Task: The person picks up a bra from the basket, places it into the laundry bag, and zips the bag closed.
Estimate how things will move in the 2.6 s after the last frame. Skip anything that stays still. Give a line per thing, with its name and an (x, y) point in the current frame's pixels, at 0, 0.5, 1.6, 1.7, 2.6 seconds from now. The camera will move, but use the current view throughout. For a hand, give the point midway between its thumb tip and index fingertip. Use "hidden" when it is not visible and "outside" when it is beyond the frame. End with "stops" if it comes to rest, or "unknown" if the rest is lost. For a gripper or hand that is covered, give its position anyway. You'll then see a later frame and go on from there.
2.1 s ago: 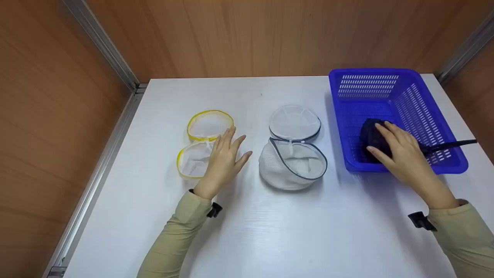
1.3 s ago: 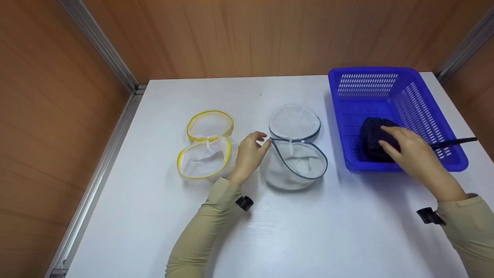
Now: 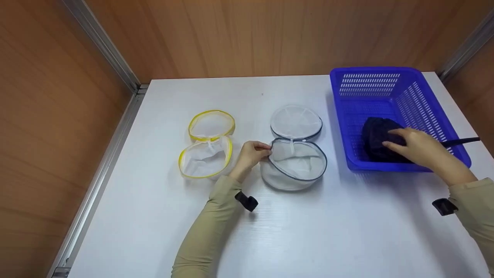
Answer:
navy blue bra: (382, 136) (382, 134) (382, 133) (382, 133) (382, 107)
right hand: (382, 137) (376, 145) (385, 147) (388, 145) (392, 119)

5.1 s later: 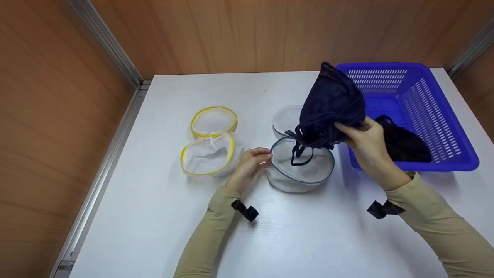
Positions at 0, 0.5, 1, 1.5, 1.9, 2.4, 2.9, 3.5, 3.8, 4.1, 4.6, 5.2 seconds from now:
navy blue bra: (330, 110) (317, 125) (311, 139) (307, 153) (307, 160) (303, 167) (297, 169) (294, 164) (294, 163) (294, 162) (293, 161) (300, 165)
white mesh laundry bag with gray trim: (300, 163) (299, 168) (299, 174) (297, 172) (297, 167) (299, 163) (300, 162) (300, 160) stops
right hand: (335, 118) (321, 133) (319, 144) (313, 156) (313, 165) (309, 167) (303, 167) (300, 164) (297, 165) (292, 162) (299, 168) (300, 162)

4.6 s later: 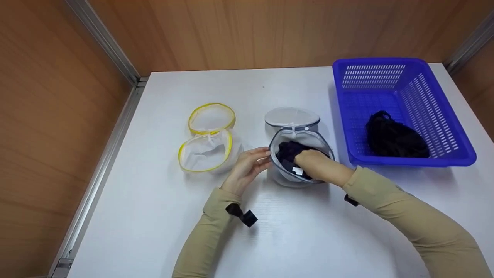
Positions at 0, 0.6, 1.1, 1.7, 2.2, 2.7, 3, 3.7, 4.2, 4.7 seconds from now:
navy blue bra: (291, 158) (298, 161) stops
left hand: (267, 152) (268, 152) (265, 148) (260, 125) (263, 125) (267, 126) (266, 125) (265, 120) (264, 124) (265, 130)
right hand: (297, 165) (298, 158) (307, 121) (309, 113) (310, 119) (307, 123) (309, 120) (313, 111) (316, 117) (318, 125)

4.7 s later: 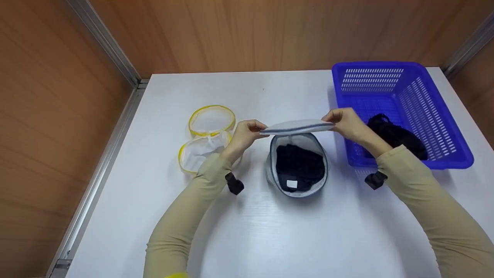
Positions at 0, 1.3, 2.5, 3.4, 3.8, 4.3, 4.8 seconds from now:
white mesh laundry bag with gray trim: (298, 162) (298, 165) (297, 176) (294, 176) (292, 174) stops
left hand: (265, 132) (285, 135) (287, 146) (276, 149) (270, 148) (260, 149) (261, 153)
right hand: (318, 127) (307, 126) (299, 141) (305, 142) (313, 144) (318, 149) (319, 151)

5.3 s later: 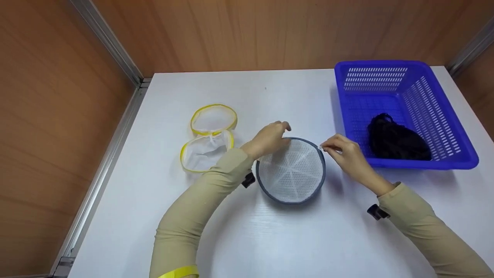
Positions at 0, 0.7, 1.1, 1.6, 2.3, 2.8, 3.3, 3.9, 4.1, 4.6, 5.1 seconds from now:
white mesh laundry bag with gray trim: (291, 171) (292, 175) (292, 178) (291, 169) (289, 156) (291, 157) (291, 156) (291, 157) (291, 159) (291, 175) (287, 164)
left hand: (286, 135) (298, 148) (292, 149) (276, 140) (257, 140) (260, 139) (272, 127) (310, 134) (307, 136) (291, 140) (269, 135)

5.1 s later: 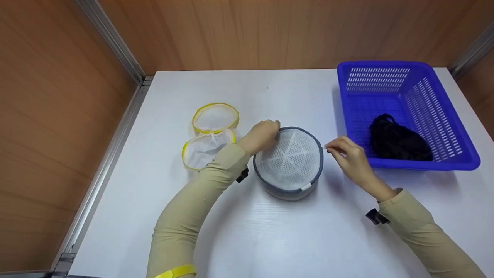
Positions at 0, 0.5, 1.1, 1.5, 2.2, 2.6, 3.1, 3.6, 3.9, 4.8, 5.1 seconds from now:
white mesh laundry bag with gray trim: (289, 163) (287, 155) (287, 157) (287, 158) (288, 156) (289, 150) (290, 131) (292, 113) (291, 104) (291, 91) (289, 92)
left hand: (271, 134) (260, 134) (258, 136) (257, 139) (257, 140) (257, 137) (259, 125) (263, 111) (263, 106) (262, 96) (261, 98)
right hand: (325, 150) (324, 154) (321, 159) (320, 157) (319, 153) (319, 146) (316, 129) (314, 110) (311, 104) (313, 95) (309, 96)

